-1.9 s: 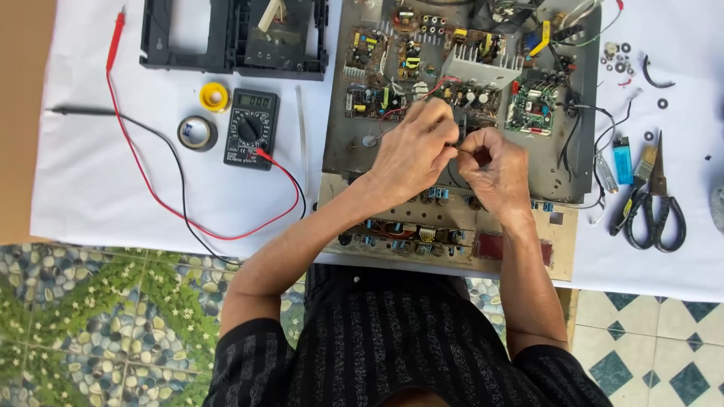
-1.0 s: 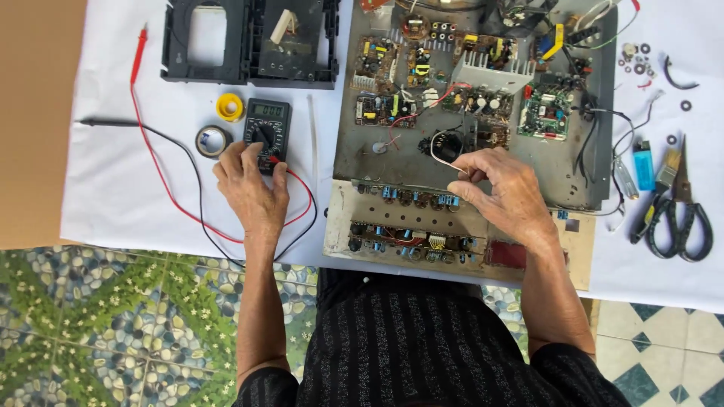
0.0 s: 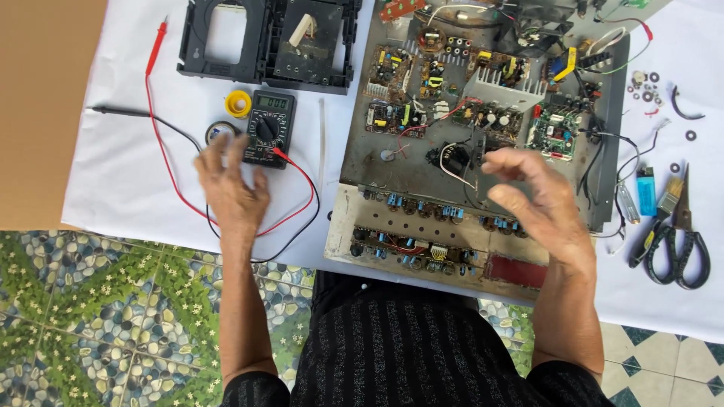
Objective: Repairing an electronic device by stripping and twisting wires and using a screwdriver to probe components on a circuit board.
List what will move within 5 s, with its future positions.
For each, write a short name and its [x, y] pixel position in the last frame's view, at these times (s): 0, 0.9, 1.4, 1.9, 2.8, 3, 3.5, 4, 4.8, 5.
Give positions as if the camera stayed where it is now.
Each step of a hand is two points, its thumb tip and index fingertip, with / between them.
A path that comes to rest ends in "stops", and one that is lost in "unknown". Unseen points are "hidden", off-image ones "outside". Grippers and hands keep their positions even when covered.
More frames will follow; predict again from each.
black electrical tape roll: [222, 135] [210, 131] [425, 139] [455, 155] [465, 160] [466, 152] [468, 155] [461, 147] stops
left hand: [255, 171]/[246, 140] [212, 154]/[197, 108] [408, 162]/[395, 107] [446, 181]/[434, 126] [457, 183]/[452, 127] [462, 173]/[457, 117] [472, 180]/[453, 123] [459, 155]/[441, 137] [459, 160]/[457, 142] [461, 164]/[456, 149]
right hand: [486, 188]/[484, 158] [509, 171]/[504, 154] [454, 157]/[455, 143] [452, 161]/[455, 148] [463, 172]/[462, 170] [473, 163]/[470, 164] [493, 155]/[488, 156] [460, 154]/[464, 162] [484, 142]/[470, 145] [471, 144]/[474, 139]

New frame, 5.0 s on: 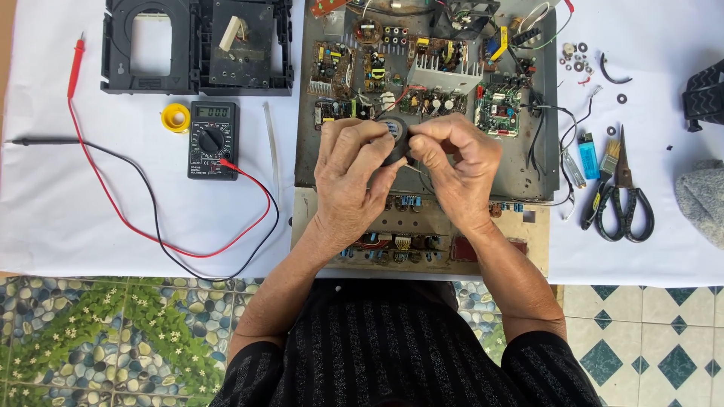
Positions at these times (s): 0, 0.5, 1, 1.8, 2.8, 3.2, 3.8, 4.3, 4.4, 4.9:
black electrical tape roll: [393, 139] [395, 155] [389, 162] [383, 172] [403, 174] [399, 171] [396, 188] [394, 196] [395, 195] [403, 191]
left hand: [404, 155]/[396, 141] [406, 170]/[396, 158] [398, 182]/[388, 166] [388, 193]/[372, 178] [413, 183]/[412, 154] [408, 184]/[402, 157] [401, 168]/[408, 164] [409, 179]/[407, 186] [409, 178]/[409, 186] [413, 164]/[415, 175]
right hand: [412, 134]/[414, 128] [421, 134]/[421, 151] [424, 136]/[422, 149] [425, 137]/[421, 144] [415, 147]/[412, 155] [418, 140]/[410, 154] [408, 156]/[409, 165] [403, 177]/[411, 178] [405, 178]/[412, 181] [458, 163]/[437, 164]

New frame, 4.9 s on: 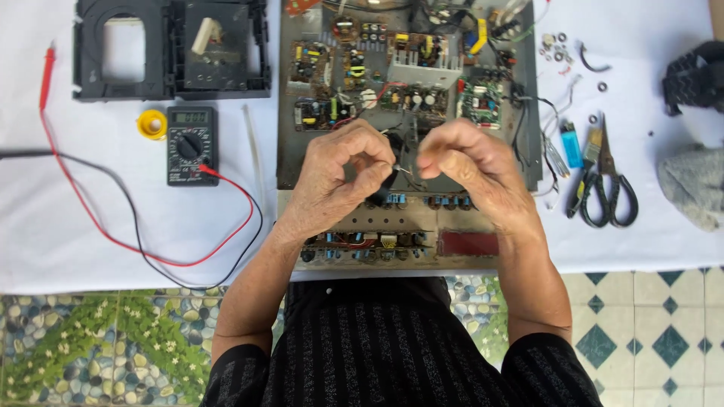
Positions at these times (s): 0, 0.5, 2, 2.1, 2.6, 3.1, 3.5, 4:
black electrical tape roll: [384, 187] [393, 161] [393, 156] [386, 153] [366, 144] [339, 130] [346, 145] [359, 154]
black-handled scissors: [606, 179] [606, 179] outside [718, 176] [538, 164] [458, 160] [443, 154] [437, 150]
left hand: [391, 159]/[394, 170] [390, 144]/[388, 149] [389, 138]/[384, 146] [385, 135]/[382, 143] [366, 115]/[360, 132] [337, 102]/[341, 113] [351, 105]/[353, 118] [369, 119]/[369, 130]
right hand: [438, 156]/[418, 158] [588, 212]/[600, 209] [684, 207]/[714, 170] [677, 199]/[714, 163] [516, 215]/[543, 108] [461, 210]/[463, 118] [446, 192]/[440, 120] [452, 177]/[437, 117]

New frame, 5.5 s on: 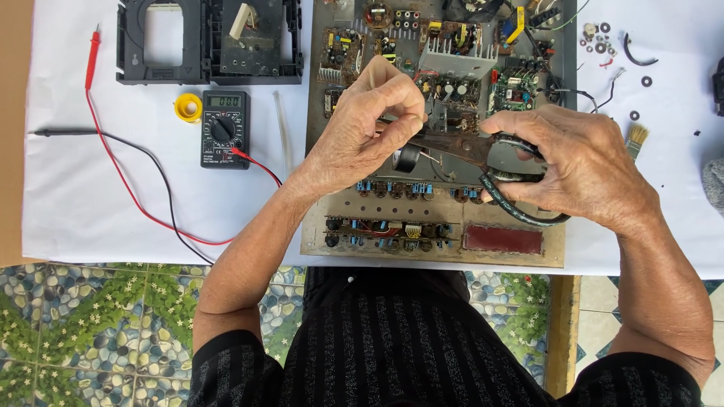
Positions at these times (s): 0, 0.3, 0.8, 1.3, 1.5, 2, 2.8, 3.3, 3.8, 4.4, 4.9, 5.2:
black electrical tape roll: [406, 156] [403, 151] [414, 128] [481, 148] [490, 157] [449, 158] [301, 160] [289, 170] [290, 166] [329, 159] [329, 165] [338, 174]
black-handled scissors: [489, 158] [494, 157] [607, 154] [673, 173] [671, 180] [656, 186] stops
small piece of black tape: hidden hidden hidden hidden hidden hidden [303, 147] [282, 156] [289, 150] [320, 142] [320, 144] [330, 142]
left hand: [413, 113]/[416, 130] [419, 110]/[414, 127] [400, 97]/[402, 103] [429, 130]/[428, 132] [438, 143]/[443, 145] [416, 149]/[427, 145] [298, 155]/[309, 148] [268, 167]/[282, 161] [279, 156]/[291, 154] [308, 148]/[318, 149] [308, 150]/[316, 148] [312, 146]/[324, 152]
right hand: [495, 184]/[490, 126] [491, 192]/[494, 122] [581, 180]/[627, 124] [662, 195]/[701, 175] [651, 198]/[687, 189] [590, 140]/[597, 128] [336, 165]/[335, 120] [325, 174]/[326, 146] [330, 172]/[321, 146] [361, 156]/[363, 157] [366, 145]/[364, 156] [364, 146]/[364, 153]

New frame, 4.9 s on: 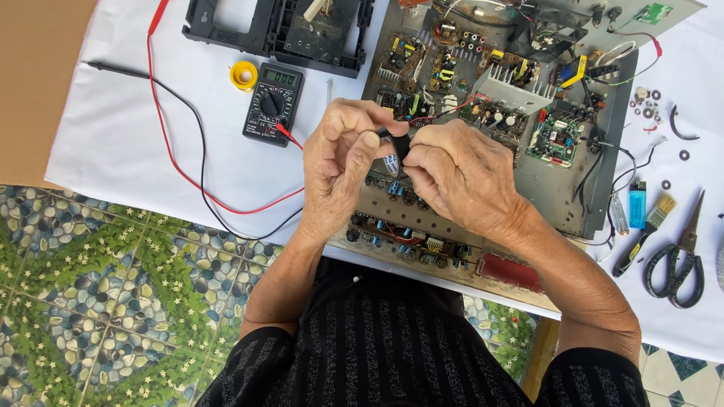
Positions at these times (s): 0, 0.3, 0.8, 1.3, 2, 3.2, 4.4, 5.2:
black electrical tape roll: [396, 155] [400, 166] [396, 177] [380, 167] [210, 102] [238, 99] stops
small piece of black tape: [382, 135] [390, 136] [393, 142] [373, 136] [199, 66] [422, 131] [467, 159] [515, 172]
left hand: [370, 137]/[375, 137] [373, 135]/[380, 144] [381, 141]/[387, 150] [358, 134]/[365, 144] [181, 73]/[188, 72] [410, 126]/[413, 130] [454, 154]/[454, 155] [461, 185]/[469, 171]
right hand: [417, 147]/[414, 158] [415, 147]/[413, 155] [407, 150]/[409, 155] [410, 144]/[394, 147] [421, 166]/[411, 159] [439, 149]/[431, 132] [479, 155]/[471, 155] [529, 171]/[528, 167]

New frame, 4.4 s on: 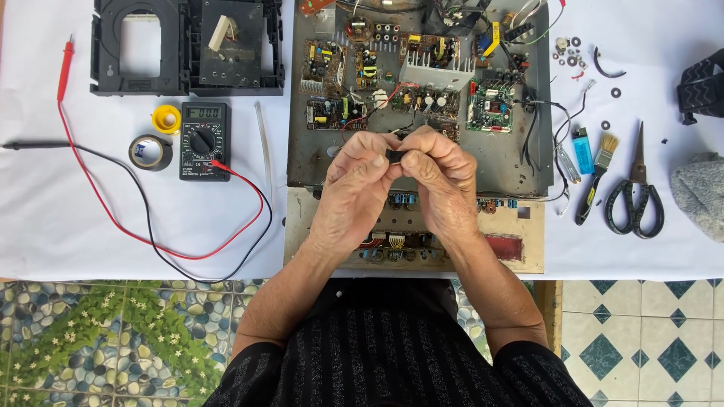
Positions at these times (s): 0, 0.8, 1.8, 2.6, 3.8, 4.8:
thin white wire: hidden [398, 153] [418, 167] [417, 174] [425, 187] [425, 182]
small piece of black tape: [395, 156] [450, 154] [431, 158] [443, 150] [464, 158] [445, 160]
left hand: [381, 154]/[383, 155] [403, 179]/[406, 165] [409, 165]/[406, 169] [407, 170]/[416, 170] [428, 175]/[428, 178] [425, 168]/[433, 169]
right hand: [404, 151]/[399, 151] [461, 152]/[461, 147] [439, 157]/[438, 158] [457, 151]/[445, 151] [479, 158]/[471, 155] [457, 156]/[448, 159]

